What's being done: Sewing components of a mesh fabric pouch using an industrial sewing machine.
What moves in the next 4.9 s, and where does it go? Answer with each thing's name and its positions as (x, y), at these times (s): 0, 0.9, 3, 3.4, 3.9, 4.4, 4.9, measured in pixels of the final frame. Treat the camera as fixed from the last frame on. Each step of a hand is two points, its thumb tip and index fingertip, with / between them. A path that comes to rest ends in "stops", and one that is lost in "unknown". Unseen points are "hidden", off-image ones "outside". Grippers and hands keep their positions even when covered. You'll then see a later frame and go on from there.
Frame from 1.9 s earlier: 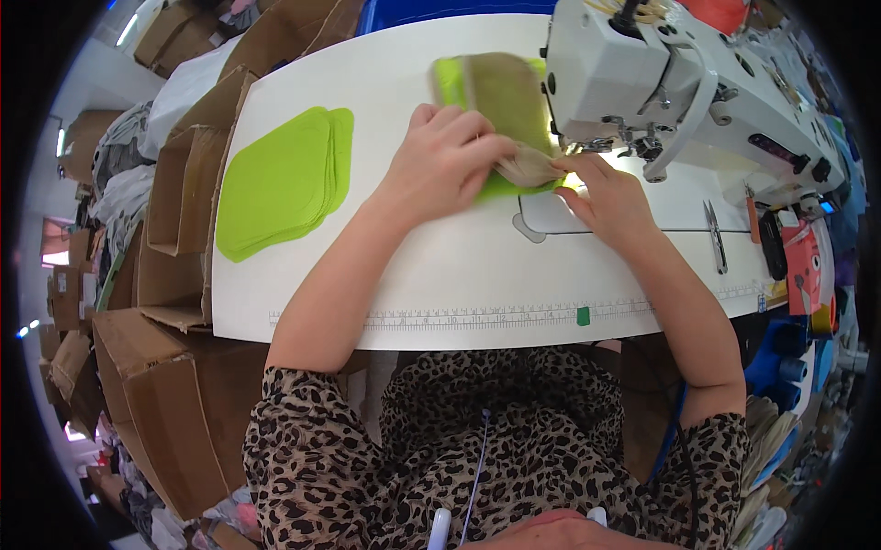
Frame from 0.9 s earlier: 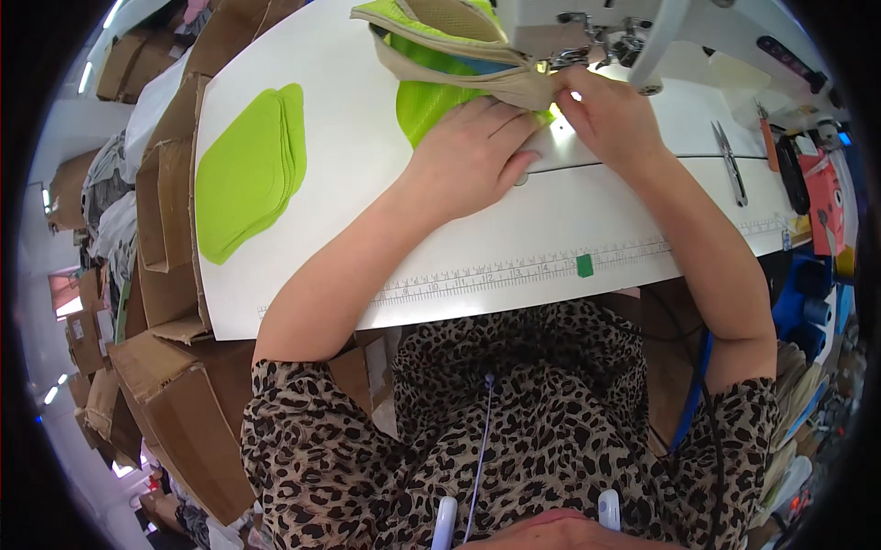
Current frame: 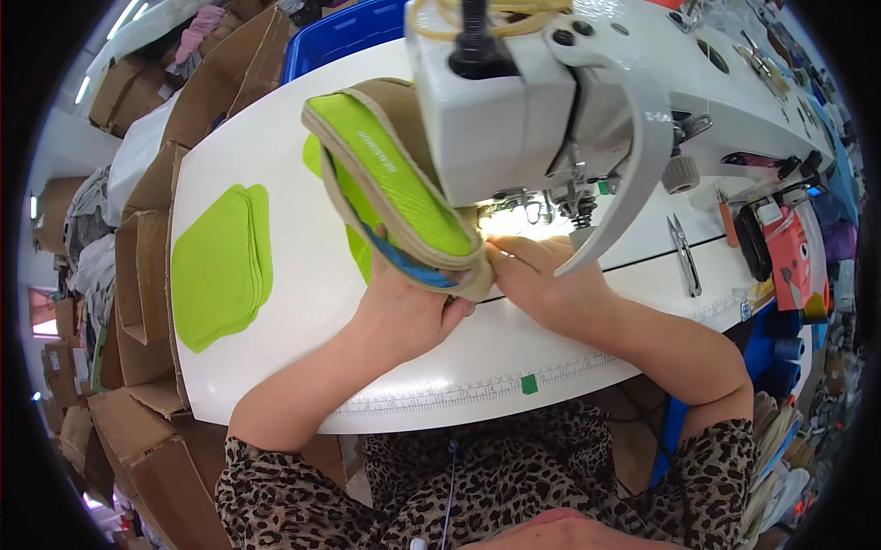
green and tan mesh pouch with green backing panel: (392, 179) (393, 190) (385, 221) (390, 230) (386, 233) (397, 238) (401, 259)
left hand: (466, 302)/(477, 258) (468, 299)/(478, 256) (481, 326)/(483, 267) (476, 333)/(483, 277) (481, 328)/(484, 280) (484, 338)/(492, 270) (500, 387)/(507, 300)
right hand: (500, 278)/(491, 256) (503, 278)/(507, 260) (510, 267)/(499, 246) (507, 272)/(505, 251) (513, 270)/(502, 248) (501, 271)/(507, 253) (511, 282)/(509, 260)

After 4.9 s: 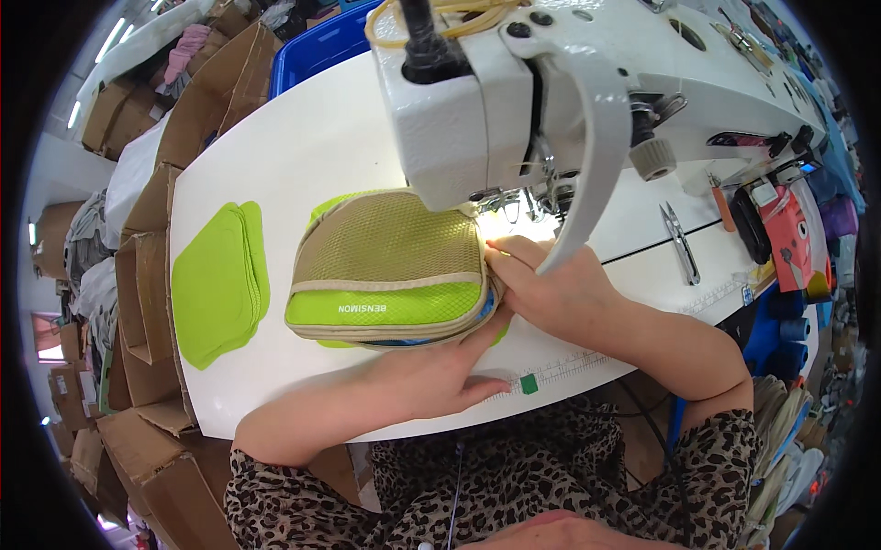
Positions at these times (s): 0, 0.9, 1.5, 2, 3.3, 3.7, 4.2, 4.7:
green and tan mesh pouch with green backing panel: (394, 267) (403, 273) (390, 244) (393, 243) (381, 242) (386, 247) stops
left hand: (501, 389)/(503, 301) (517, 405)/(525, 301) (446, 298)/(501, 266) (461, 292)/(479, 256) (442, 297)/(448, 264) (450, 295)/(474, 246) (436, 296)/(476, 261) (431, 294)/(471, 268)
right hand: (506, 283)/(502, 261) (511, 273)/(513, 256) (497, 260)/(489, 238) (487, 254)/(489, 239) (479, 275)/(495, 265) (496, 260)/(506, 249) (497, 296)/(506, 284) (503, 316)/(499, 292)

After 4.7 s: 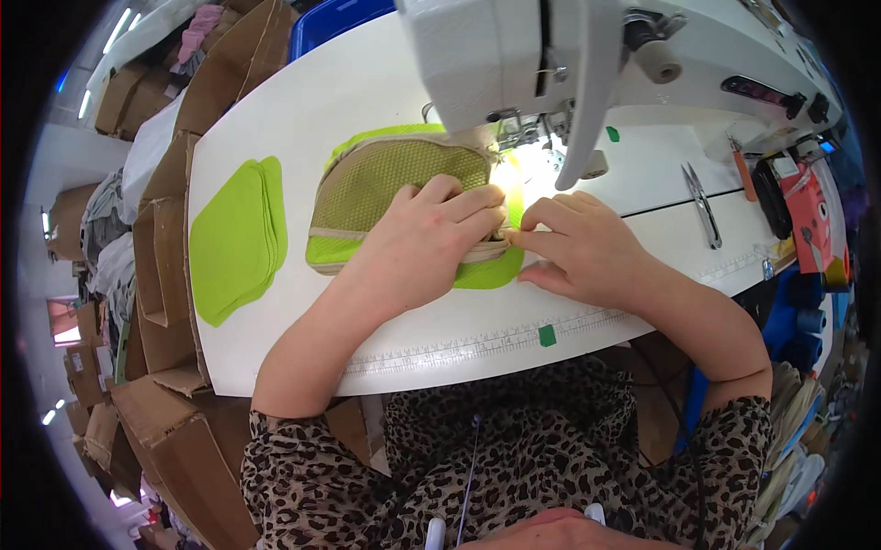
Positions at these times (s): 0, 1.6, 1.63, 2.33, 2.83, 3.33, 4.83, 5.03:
green and tan mesh pouch with green backing panel: (406, 199) (407, 208) (407, 210) (405, 218) (405, 211) stops
left hand: (454, 244)/(495, 219) (475, 262)/(506, 236) (476, 263)/(506, 236) (477, 274)/(508, 239) (470, 260)/(510, 234) (480, 261)/(507, 235) (466, 259)/(510, 229) (469, 260)/(511, 229)
right hand: (526, 270)/(523, 245) (545, 271)/(558, 268) (547, 272)/(559, 269) (551, 282)/(547, 273) (551, 268)/(552, 265) (554, 265)/(554, 258) (545, 255)/(543, 248) (552, 258)/(544, 248)

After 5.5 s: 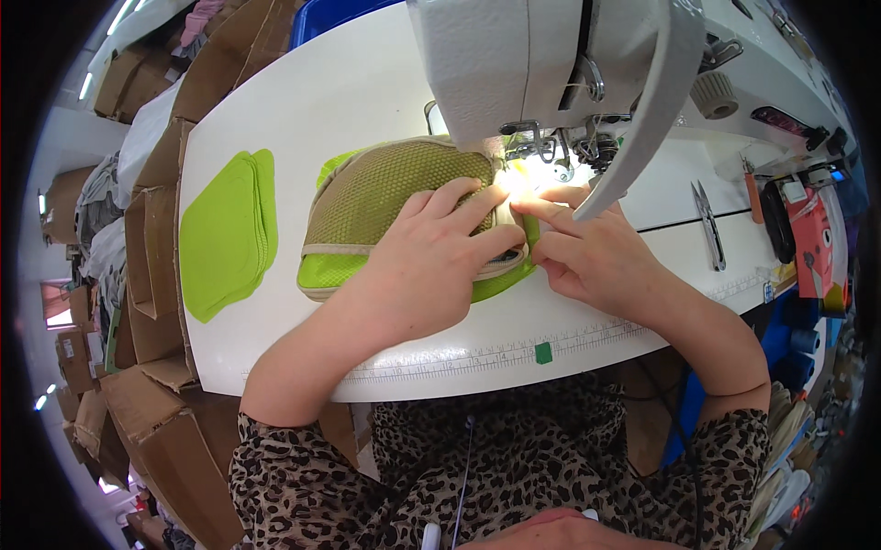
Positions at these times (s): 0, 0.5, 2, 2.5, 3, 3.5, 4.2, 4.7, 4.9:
green and tan mesh pouch with green backing panel: (403, 210) (396, 207) (400, 201) (399, 202) (403, 208) (393, 180) stops
left hand: (466, 266)/(506, 241) (458, 253)/(507, 231) (478, 259)/(500, 231) (471, 253)/(506, 229) (479, 255)/(506, 229) (470, 223)/(494, 205) (468, 217)/(485, 198) (480, 223)/(493, 204) (473, 221)/(494, 198)
right hand: (554, 268)/(547, 258) (554, 261)/(545, 252) (539, 270)/(547, 266) (541, 261)/(544, 257) (550, 255)/(549, 252) (539, 227)/(546, 223) stops

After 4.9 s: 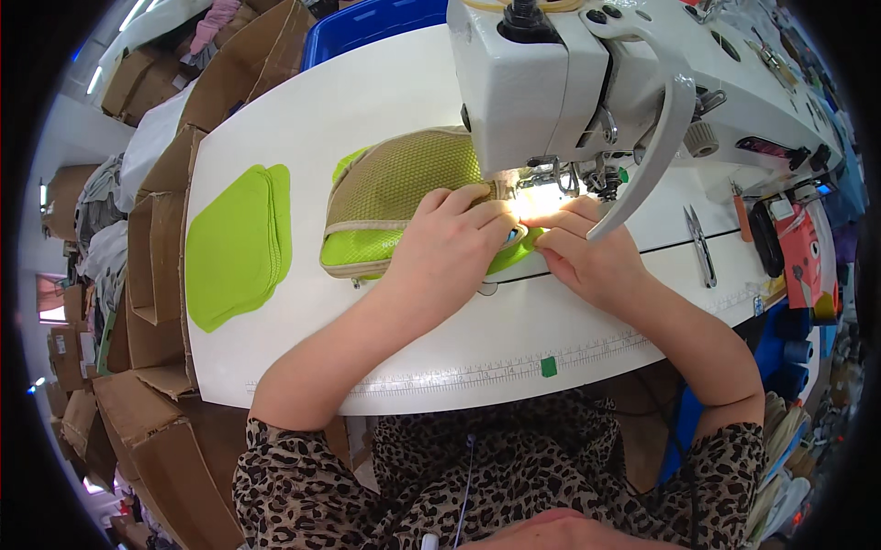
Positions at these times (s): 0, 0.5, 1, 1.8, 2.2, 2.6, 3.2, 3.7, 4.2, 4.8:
green and tan mesh pouch with green backing panel: (413, 199) (414, 192) (411, 179) (414, 179) (415, 178) (420, 182) (419, 177) (417, 185) stops
left hand: (483, 244)/(503, 223) (493, 235)/(500, 222) (475, 219)/(500, 199) (480, 207)/(480, 194) (490, 215)/(482, 182) (485, 247)/(505, 186) (486, 225)/(501, 207) (477, 245)/(495, 227) (473, 244)/(506, 219) (467, 245)/(503, 218)
right hand: (542, 254)/(548, 249) (541, 236)/(541, 229) (538, 229)/(540, 224) (524, 227)/(519, 207) (512, 219)/(516, 209) (520, 214)/(534, 206) (530, 247)/(538, 235) (536, 272)/(537, 267) stops

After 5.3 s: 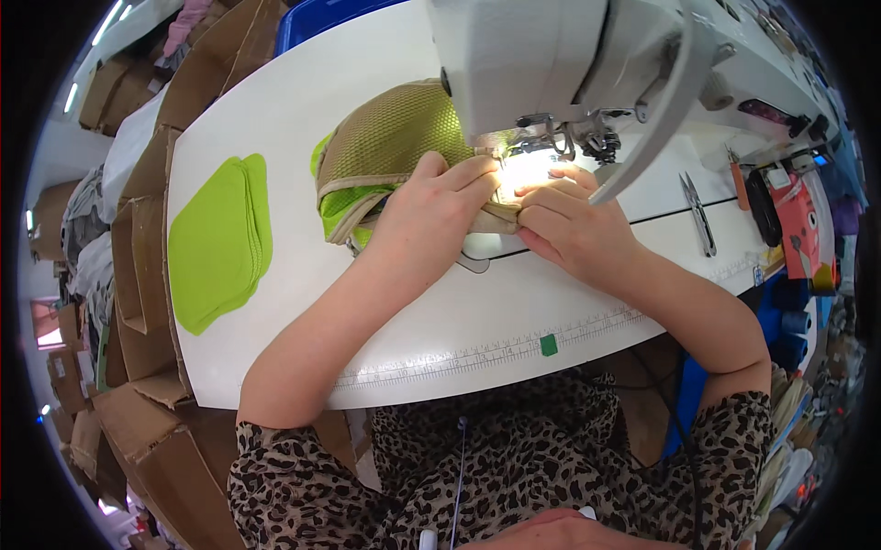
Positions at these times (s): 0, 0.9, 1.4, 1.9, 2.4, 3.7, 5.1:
green and tan mesh pouch with green backing panel: (399, 154) (396, 143) (390, 160) (394, 167) (390, 165) (378, 181) (389, 201)
left hand: (457, 210)/(486, 183) (442, 182)/(470, 157) (451, 216)/(477, 188) (450, 225)/(478, 198) (454, 216)/(476, 190) (453, 229)/(475, 195) (482, 228)/(484, 197)
right hand: (519, 232)/(534, 227) (527, 176)/(528, 157) (513, 231)/(521, 222) (518, 228)/(528, 219) (521, 219)/(524, 208) (514, 231)/(511, 223) (525, 220)/(524, 209)

